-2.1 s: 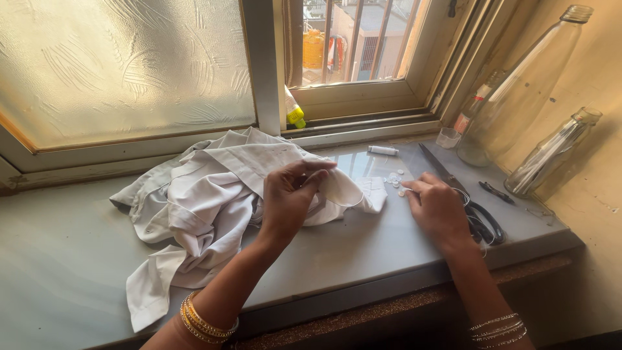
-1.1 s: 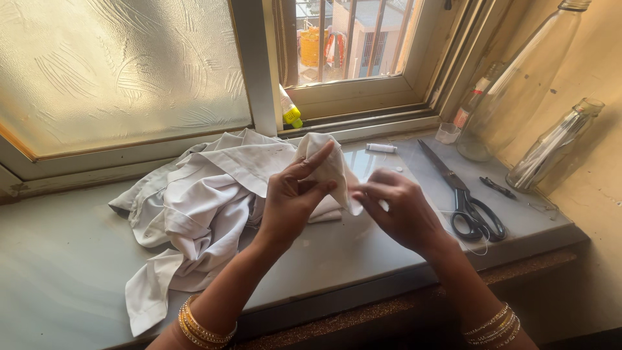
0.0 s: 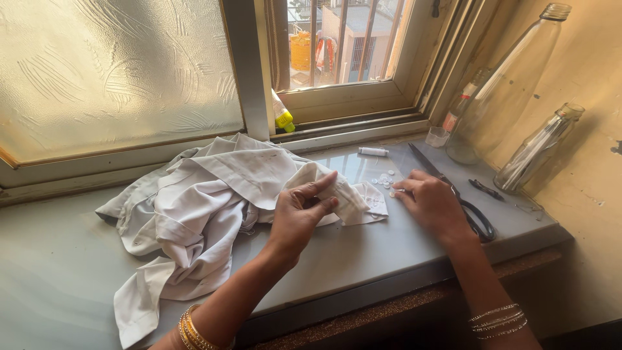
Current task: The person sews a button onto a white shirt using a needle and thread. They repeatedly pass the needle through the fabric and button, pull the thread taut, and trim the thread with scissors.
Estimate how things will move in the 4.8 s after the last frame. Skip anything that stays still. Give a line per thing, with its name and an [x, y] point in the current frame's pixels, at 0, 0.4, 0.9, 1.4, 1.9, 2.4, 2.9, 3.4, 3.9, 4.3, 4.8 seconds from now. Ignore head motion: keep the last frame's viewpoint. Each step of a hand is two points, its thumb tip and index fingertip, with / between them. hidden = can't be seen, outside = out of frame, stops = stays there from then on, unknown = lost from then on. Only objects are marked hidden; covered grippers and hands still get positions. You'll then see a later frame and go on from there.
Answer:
needle with white thread: [429, 168] [392, 184] [345, 204] [346, 199] hidden hidden hidden hidden hidden hidden hidden
small white button: [393, 193] [396, 176] [341, 203] [338, 198] [320, 181] [334, 190] [333, 188] [336, 191] stops
left hand: [338, 200]/[337, 173] [340, 204]/[341, 182] [338, 203]/[339, 179] [333, 199]/[331, 173] [317, 183]/[312, 154] [331, 193]/[326, 164] [333, 192]/[329, 165] [334, 194]/[330, 169] [335, 196]/[333, 174] stops
right hand: [396, 192]/[396, 188] [400, 178]/[399, 174] [350, 204]/[345, 199] [353, 203]/[346, 194] [326, 221]/[319, 190] [350, 203]/[344, 191] [351, 202]/[347, 191] [353, 200]/[349, 188] [354, 202]/[351, 197] stops

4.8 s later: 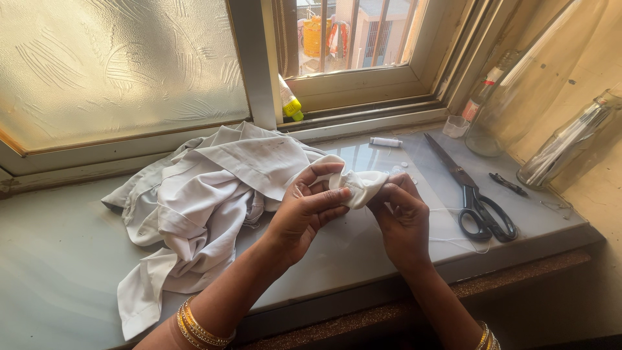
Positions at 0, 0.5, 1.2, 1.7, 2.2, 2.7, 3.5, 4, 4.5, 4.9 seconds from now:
needle with white thread: hidden hidden hidden hidden hidden [364, 190] [421, 190] [466, 177] [517, 162] [343, 194]
small white button: [348, 191] [347, 191] [345, 194] [348, 198] [349, 195] [341, 188] [334, 185] [312, 174] [332, 187] [339, 190]
left hand: [346, 192]/[341, 168] [344, 193]/[337, 174] [344, 197]/[336, 179] [348, 201]/[337, 184] [348, 196]/[340, 177] [341, 188]/[331, 169] [335, 186]/[326, 171] [313, 174]/[304, 157] [336, 188]/[323, 162] [340, 189]/[336, 152]
right hand: [366, 198]/[362, 195] [365, 200]/[360, 196] [363, 204]/[360, 200] [362, 205]/[358, 199] [364, 200]/[382, 188] [369, 195]/[373, 184] [478, 177]/[475, 177] unknown

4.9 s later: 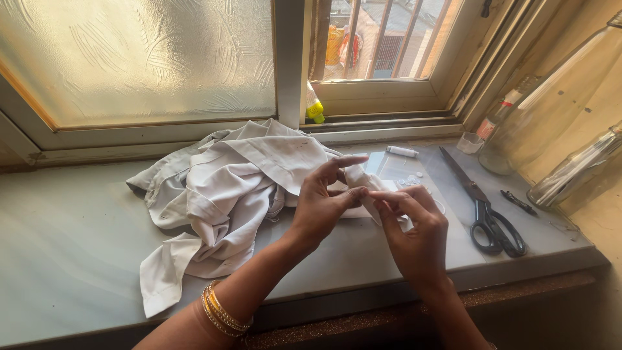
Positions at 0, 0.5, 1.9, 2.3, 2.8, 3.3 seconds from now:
left hand: [366, 190]/[364, 155] [372, 199]/[368, 146] [373, 201]/[365, 152] [372, 202]/[368, 162] [370, 194]/[371, 169] [376, 199]/[375, 169]
right hand: [379, 205]/[375, 190] [386, 204]/[381, 187] [374, 198]/[383, 192] [371, 197]/[386, 188] [339, 235]/[340, 228] [383, 199]/[377, 192]

